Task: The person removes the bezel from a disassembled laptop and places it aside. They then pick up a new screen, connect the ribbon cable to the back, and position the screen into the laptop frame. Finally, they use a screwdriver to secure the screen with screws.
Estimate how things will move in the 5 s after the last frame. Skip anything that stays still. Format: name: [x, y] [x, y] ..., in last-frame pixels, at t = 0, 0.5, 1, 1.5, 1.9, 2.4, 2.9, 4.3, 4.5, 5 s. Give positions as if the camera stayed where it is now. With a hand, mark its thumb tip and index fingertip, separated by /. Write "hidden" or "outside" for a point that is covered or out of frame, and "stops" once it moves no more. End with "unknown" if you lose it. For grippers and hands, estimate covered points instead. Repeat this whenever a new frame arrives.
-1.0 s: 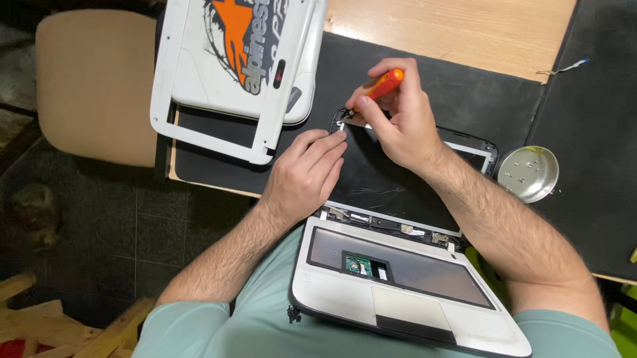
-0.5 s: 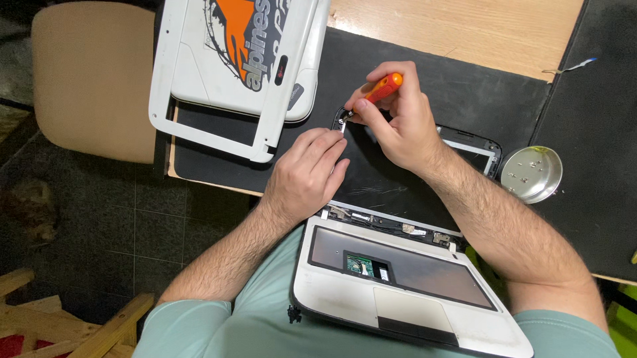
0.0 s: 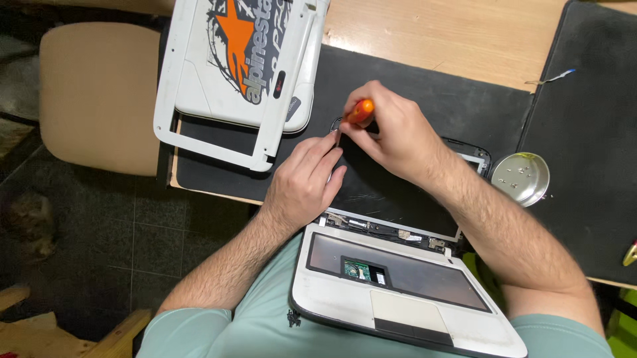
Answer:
orange-handled screwdriver: [358, 114] [348, 120] [336, 125] hidden hidden hidden hidden [542, 196] [545, 188] [612, 233]
left hand: [345, 164]/[341, 147] [348, 166]/[342, 148] [346, 166]/[343, 149] [347, 165]/[341, 148] [348, 165]/[342, 149] [348, 165]/[341, 152] [348, 165]/[343, 150] [322, 174]/[344, 175] [325, 174]/[345, 176] [396, 200]/[406, 196]
right hand: [346, 121]/[351, 106] [346, 117]/[353, 112] [340, 115]/[349, 106] [343, 116]/[357, 120] [345, 118]/[350, 115] [342, 123]/[345, 124] [350, 119]/[351, 125] [541, 191]/[551, 183] [543, 182]/[556, 175] [629, 224]/[623, 229]

